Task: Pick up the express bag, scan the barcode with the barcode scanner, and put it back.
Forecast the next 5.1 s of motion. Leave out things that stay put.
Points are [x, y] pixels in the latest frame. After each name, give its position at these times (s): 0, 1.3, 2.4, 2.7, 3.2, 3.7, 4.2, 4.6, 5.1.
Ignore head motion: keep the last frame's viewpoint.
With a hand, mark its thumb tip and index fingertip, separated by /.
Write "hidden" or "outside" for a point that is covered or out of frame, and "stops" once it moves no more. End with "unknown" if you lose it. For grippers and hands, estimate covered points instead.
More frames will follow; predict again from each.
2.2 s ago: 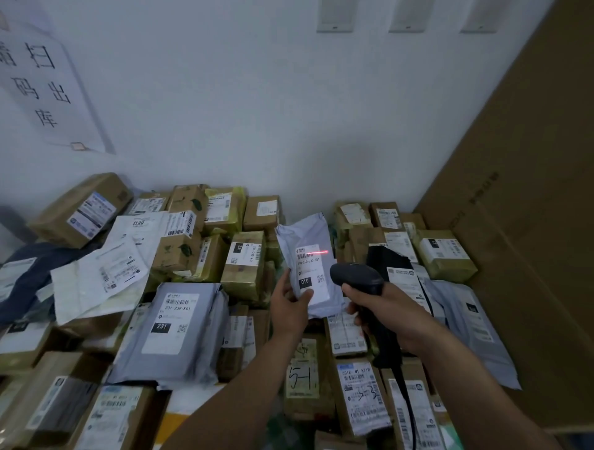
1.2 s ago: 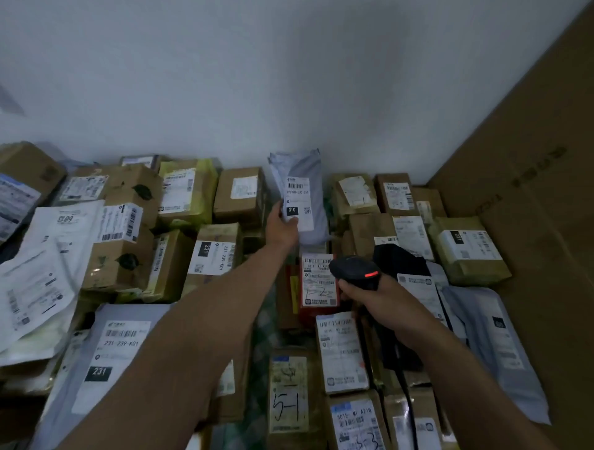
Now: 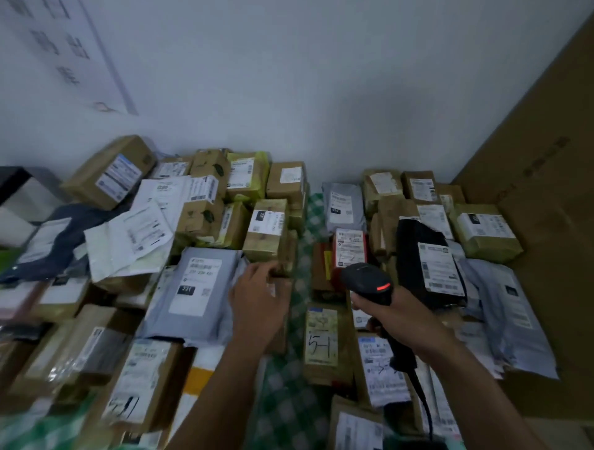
black barcode scanner: [371, 288] [383, 314] [381, 282] [383, 276] [395, 258] [391, 231] [386, 232] [374, 249] [355, 265]
flat grey express bag: [193, 293] [336, 300] [322, 255] [321, 255] [322, 232] [342, 193] [349, 202] stops
left hand: [287, 279]/[277, 261] [343, 348]/[310, 313] [320, 285]/[298, 253] [318, 284]/[297, 254] [323, 260]/[303, 234] [337, 204]/[331, 192] [340, 217]/[340, 215] [325, 238]/[319, 224] [285, 239]/[249, 223]
right hand: [350, 292]/[349, 282] [352, 338]/[363, 311] [357, 285]/[353, 287] [360, 280]/[356, 281] [375, 260]/[370, 263] [372, 232]/[371, 233] [368, 234]/[367, 237] [356, 254]/[356, 246] [334, 271]/[337, 260]

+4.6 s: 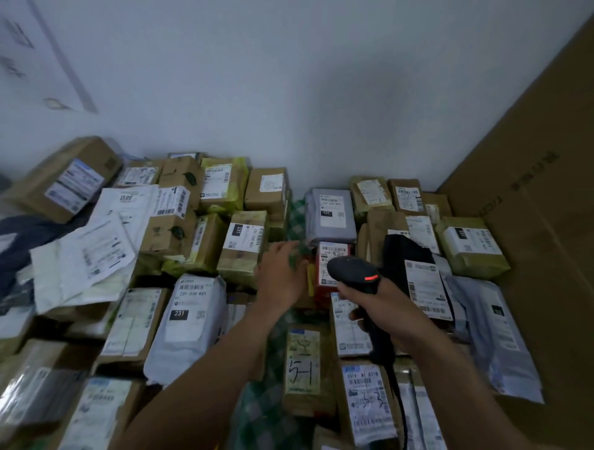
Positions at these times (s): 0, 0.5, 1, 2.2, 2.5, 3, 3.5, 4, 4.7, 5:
black barcode scanner: [358, 278] [337, 298] [339, 297] [360, 358] [362, 358] [361, 381] [350, 390] [309, 386] [312, 378] [347, 350]
small taped cardboard box with 231 label: [244, 244] [251, 239] [275, 247] [296, 295] [293, 307] [291, 407] [306, 406] outside stops
puffy pale grey express bag: [188, 325] [188, 325] [188, 325] [188, 325] [188, 325] [188, 325] [188, 325] [195, 312] [224, 307] [297, 319]
left hand: [305, 258]/[298, 242] [262, 259]/[221, 240] [277, 265]/[265, 249] [283, 311]/[270, 270] [281, 312]/[273, 279] [309, 391]/[272, 352] [327, 392]/[304, 357] [193, 352]/[153, 340] [211, 352]/[200, 331] [290, 378]/[272, 336]
right hand: [338, 284]/[338, 274] [314, 305]/[317, 291] [319, 308]/[321, 299] [336, 376]/[347, 335] [339, 378]/[348, 338] [337, 399]/[342, 369] [329, 406]/[333, 387] [290, 407]/[293, 368] [294, 397]/[299, 367] [323, 365]/[331, 334]

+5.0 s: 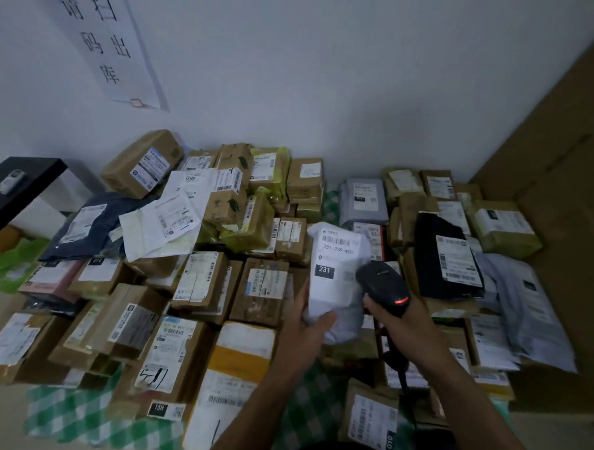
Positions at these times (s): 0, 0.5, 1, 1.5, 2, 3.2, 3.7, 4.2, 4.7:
black barcode scanner: [385, 291] [411, 293] [416, 266] [416, 267] [445, 281] [413, 270] [351, 319] [341, 324] [358, 317]
puffy pale grey express bag: [337, 279] [357, 273] [346, 251] [342, 252] [371, 273] [375, 226] stops
cardboard box with blue-striped label: [261, 291] [261, 291] [261, 291] [261, 291] [261, 291] [261, 291] [264, 292] [265, 290] [289, 287]
left hand: [334, 316]/[318, 282] [361, 309]/[334, 276] [348, 286]/[326, 258] [345, 286]/[320, 259] [368, 295]/[362, 283] [352, 254]/[348, 253] [278, 301]/[268, 303] [277, 309]/[234, 286] [292, 308]/[270, 277]
right hand: [364, 301]/[371, 280] [389, 299]/[399, 279] [393, 267]/[386, 270] [393, 268]/[386, 271] [420, 281]/[416, 285] [394, 278]/[395, 272] [335, 332]/[336, 316] [326, 340]/[328, 329] [340, 331]/[342, 319]

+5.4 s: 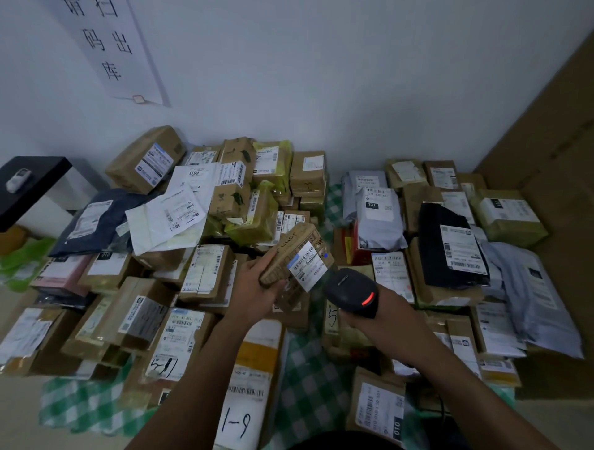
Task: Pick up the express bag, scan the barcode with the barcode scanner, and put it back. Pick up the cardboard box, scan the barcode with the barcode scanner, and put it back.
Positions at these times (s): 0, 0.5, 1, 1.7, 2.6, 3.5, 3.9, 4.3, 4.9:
black barcode scanner: [354, 294] [352, 295] [368, 290] [412, 295] [312, 344] [315, 368] [324, 360] [330, 394] outside
cardboard box with blue-striped label: [299, 263] [293, 262] [310, 260] [395, 269] [395, 279] stops
white parcel with yellow tape marked 1-9: [250, 383] [250, 383] [250, 383] [250, 383] [243, 380] [267, 396] [270, 394] [270, 401] [282, 445]
left hand: [286, 284]/[275, 245] [278, 278]/[271, 243] [293, 279]/[291, 247] [387, 301]/[371, 282] [286, 365]/[222, 341] [280, 396]/[247, 354] [274, 392]/[246, 355] [274, 410]/[243, 374] [296, 448]/[235, 413]
right hand: [340, 312]/[343, 292] [340, 312]/[344, 297] [353, 308]/[357, 291] [393, 309]/[397, 300] [300, 366]/[300, 354] [304, 394]/[303, 375] [312, 380]/[310, 368] [319, 415]/[319, 415] outside

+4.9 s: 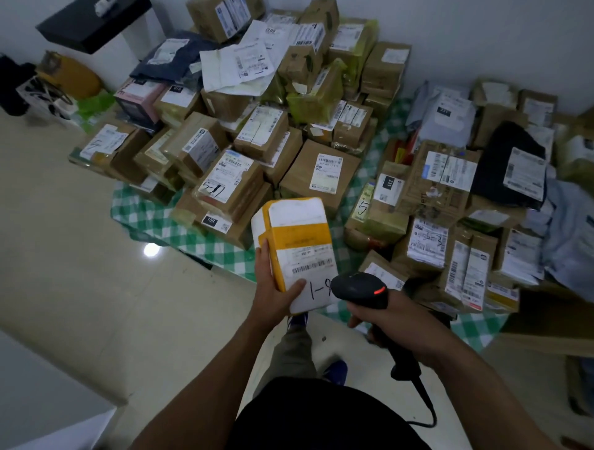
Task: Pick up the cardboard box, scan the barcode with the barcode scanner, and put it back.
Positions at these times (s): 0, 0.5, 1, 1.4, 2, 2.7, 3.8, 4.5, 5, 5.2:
black barcode scanner: [365, 293] [376, 305] [375, 299] [382, 279] [377, 266] [389, 221] [382, 184] [408, 184] [434, 180] [443, 179]
white parcel with yellow tape marked 1-9: [300, 254] [304, 261] [307, 260] [311, 260] [316, 277] [333, 274] stops
wide flat cardboard box: [319, 176] [319, 176] [319, 176] [319, 176] [319, 176] [319, 176] [333, 167] [335, 163] [330, 138] [341, 139]
left hand: [305, 275]/[263, 239] [313, 281]/[270, 245] [310, 281]/[272, 240] [293, 283]/[292, 247] [308, 276]/[300, 238] [312, 214]/[304, 201] [326, 177]/[315, 154] [333, 173]/[308, 153] [329, 183]/[298, 161] [336, 185]/[307, 160]
right hand: [349, 304]/[347, 309] [357, 316]/[360, 324] [358, 310]/[354, 299] [362, 288]/[361, 282] [357, 273]/[359, 261] [371, 231]/[370, 226] [362, 193]/[367, 183] [387, 190]/[390, 184] [416, 192]/[418, 171] [420, 192]/[425, 167]

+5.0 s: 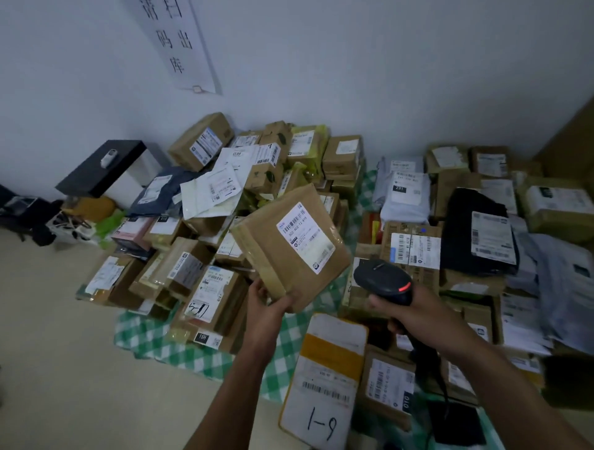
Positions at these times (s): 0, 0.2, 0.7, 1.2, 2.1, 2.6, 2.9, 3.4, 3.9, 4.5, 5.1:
black barcode scanner: [386, 284] [390, 286] [376, 284] [380, 294] [533, 273] [572, 277] [497, 236] [372, 212] [362, 220] [389, 240] [348, 289]
wide flat cardboard box: [291, 248] [300, 248] [308, 256] [308, 264] [468, 209] [517, 220] stops
long cardboard box with leaf print: [269, 158] [269, 158] [269, 158] [269, 158] [269, 158] [269, 158] [269, 158] [269, 158] [273, 157] [312, 203] [302, 291]
left hand: [296, 294]/[267, 274] [302, 296]/[275, 272] [298, 298]/[271, 259] [296, 305]/[271, 267] [430, 216]/[418, 219] [482, 228]/[468, 229] [412, 221]/[404, 217] [297, 199]/[269, 181] [284, 185]/[269, 171] [296, 249]/[282, 228] [255, 329]/[253, 304]
right hand: [372, 299]/[369, 277] [372, 303]/[372, 276] [357, 298]/[358, 277] [358, 304]/[360, 289] [499, 279]/[504, 269] [534, 282]/[541, 279] [472, 248]/[467, 234] [356, 221]/[356, 213] [346, 229]/[346, 218] [368, 248]/[367, 239] [321, 303]/[340, 267]

